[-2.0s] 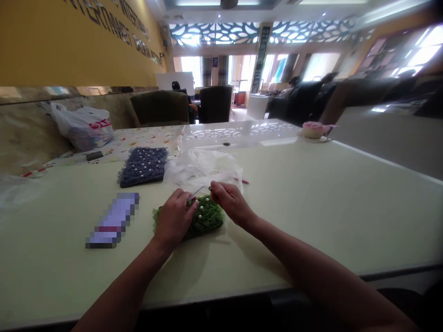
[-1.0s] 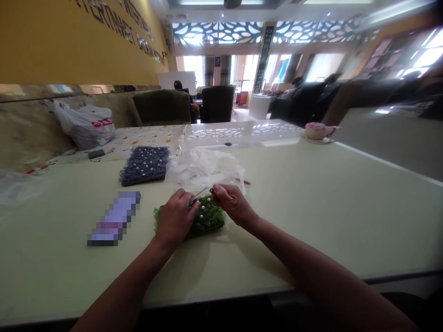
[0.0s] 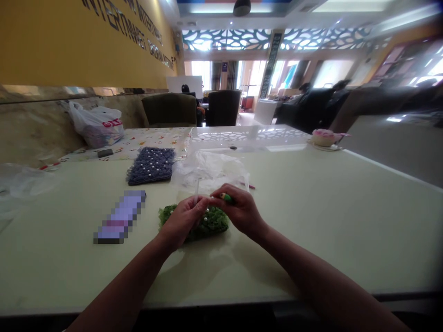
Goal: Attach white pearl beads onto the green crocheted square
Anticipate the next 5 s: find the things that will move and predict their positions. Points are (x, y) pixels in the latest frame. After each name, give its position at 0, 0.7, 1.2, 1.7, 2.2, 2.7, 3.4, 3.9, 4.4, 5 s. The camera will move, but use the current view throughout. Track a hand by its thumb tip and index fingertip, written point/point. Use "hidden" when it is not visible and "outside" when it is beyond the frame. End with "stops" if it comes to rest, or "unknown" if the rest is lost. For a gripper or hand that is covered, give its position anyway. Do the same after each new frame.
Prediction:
clear glue stick: (197, 189) (212, 193) (210, 195) (205, 194) (166, 169) (162, 169) (163, 170) (163, 169) (187, 180) (194, 184)
green lighter: (226, 197) (236, 188) (232, 190) (236, 192) (197, 219) (193, 229) (192, 220) (201, 196) (210, 189) (214, 190)
white pearl bead: (210, 197) (218, 188) (216, 190) (219, 187) hidden hidden hidden hidden hidden hidden
white pearl bead: hidden hidden hidden hidden hidden hidden hidden (188, 203) (196, 195) (201, 195)
left hand: (208, 198)/(210, 207) (209, 198)/(213, 203) (205, 200)/(207, 201) (199, 197)/(201, 198) (162, 175)/(170, 176) (159, 174)/(169, 176) (159, 175)/(169, 177) (168, 176)/(176, 178) (197, 195)/(198, 193) (200, 197)/(200, 194)
right hand: (214, 198)/(212, 200) (221, 188)/(217, 187) (219, 191)/(216, 193) (222, 189)/(219, 190) (198, 219)/(189, 221) (196, 231)/(190, 231) (189, 221)/(187, 222) (185, 202)/(191, 205) (195, 191)/(202, 195) (200, 193)/(204, 197)

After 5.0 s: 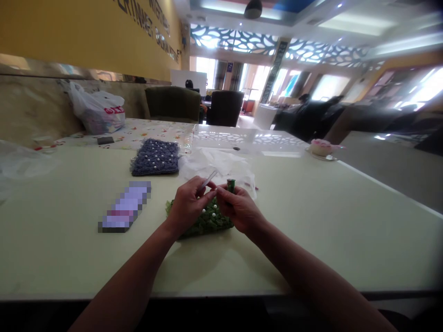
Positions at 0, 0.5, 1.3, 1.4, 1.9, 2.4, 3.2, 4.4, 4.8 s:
clear glue stick: (209, 179) (212, 180) (216, 185) (216, 185) (216, 186) (216, 184) (211, 180) (217, 180) (188, 162)
green lighter: (230, 186) (234, 187) (234, 192) (234, 192) (232, 193) (233, 190) (234, 193) (246, 180) (218, 203)
white pearl bead: (216, 190) (213, 194) (214, 197) (214, 197) (214, 198) (216, 197) (217, 191) (229, 180) (206, 207)
left hand: (215, 192)/(214, 189) (212, 194)/(211, 192) (212, 198)/(211, 197) (212, 198)/(211, 197) (213, 198)/(211, 197) (214, 198)/(213, 198) (216, 188)/(217, 198) (211, 184)/(216, 186) (186, 169)/(192, 170)
right hand: (218, 188)/(218, 192) (236, 173)/(226, 192) (232, 180)/(230, 199) (232, 181)/(231, 199) (231, 184)/(231, 200) (232, 179)/(229, 197) (225, 190)/(223, 191) (231, 182)/(231, 184) (208, 207)/(207, 208)

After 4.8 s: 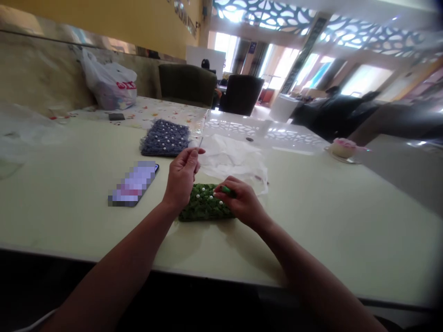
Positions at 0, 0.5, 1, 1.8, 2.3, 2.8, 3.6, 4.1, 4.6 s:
clear glue stick: (201, 144) (190, 140) (185, 139) (184, 142) (184, 140) (178, 140) (219, 170) (229, 179) (222, 176)
green lighter: (228, 191) (206, 208) (238, 186) (232, 170) hidden hidden (254, 179) stops
left hand: (199, 151)/(204, 153) (189, 146)/(196, 150) (187, 146)/(192, 148) (192, 150)/(197, 151) (192, 147)/(198, 144) (189, 144)/(193, 142) (235, 183)/(230, 179) (235, 187)/(237, 184) (235, 184)/(233, 182)
right hand: (217, 194)/(216, 195) (211, 206)/(201, 206) (228, 184)/(223, 186) (229, 171)/(230, 177) (217, 156)/(218, 153) unknown

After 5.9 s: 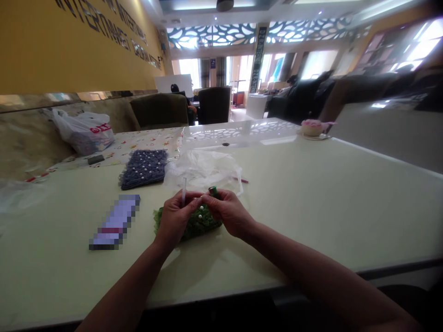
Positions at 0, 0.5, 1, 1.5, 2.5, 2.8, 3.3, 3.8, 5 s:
green crocheted square: (192, 220) (192, 220) (192, 220) (192, 220) (192, 220) (192, 220) (192, 220) (192, 220) (183, 215)
clear glue stick: (184, 191) (188, 193) (182, 190) (183, 190) (183, 189) (176, 183) (192, 212) (196, 218) hidden
green lighter: (213, 193) (213, 192) (214, 201) (214, 204) (213, 205) (221, 191) (233, 181) (236, 178) (214, 196)
white pearl bead: (201, 196) (201, 197) (199, 195) (200, 196) (201, 195) (191, 194) hidden hidden hidden
left hand: (202, 199)/(203, 196) (203, 199)/(201, 199) (198, 197)/(196, 196) (200, 199)/(197, 197) (201, 199)/(198, 198) (192, 196)/(189, 196) (189, 223)/(187, 227) (189, 227)/(188, 228) (154, 220)/(153, 224)
right hand: (203, 195)/(210, 204) (203, 194)/(210, 203) (209, 185)/(210, 208) (209, 191)/(214, 211) (208, 194)/(214, 211) (220, 175)/(218, 199) (236, 161)/(231, 186) (240, 158)/(234, 182) (213, 207)/(217, 205)

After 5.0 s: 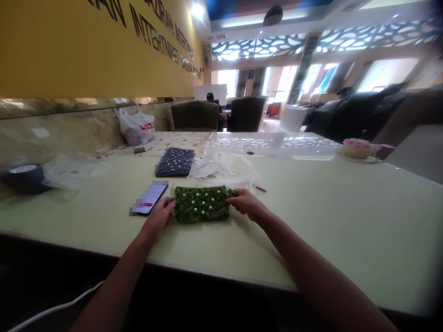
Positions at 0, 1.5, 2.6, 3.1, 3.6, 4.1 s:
green crocheted square: (201, 204) (196, 199) (169, 165) (172, 171) (175, 165) (173, 163)
green lighter: (231, 194) hidden (220, 199) stops
left hand: (179, 201)/(177, 205) (173, 197)/(177, 197) (152, 159)/(155, 160) (157, 163)/(158, 165) (165, 157)/(164, 157) (158, 149)/(158, 151)
right hand: (228, 203)/(232, 202) (222, 199)/(230, 198) (213, 199)/(210, 208) (213, 200)/(209, 211) (213, 196)/(210, 209) (212, 202)/(209, 204)

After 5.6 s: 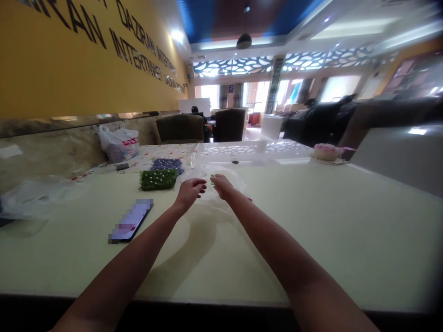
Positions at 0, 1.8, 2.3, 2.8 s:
plain white plastic bag: (218, 187) hidden (78, 163) (104, 173)
right hand: (206, 173)/(207, 173) (225, 197)/(226, 192) (223, 201)/(225, 198) (222, 203)/(224, 202)

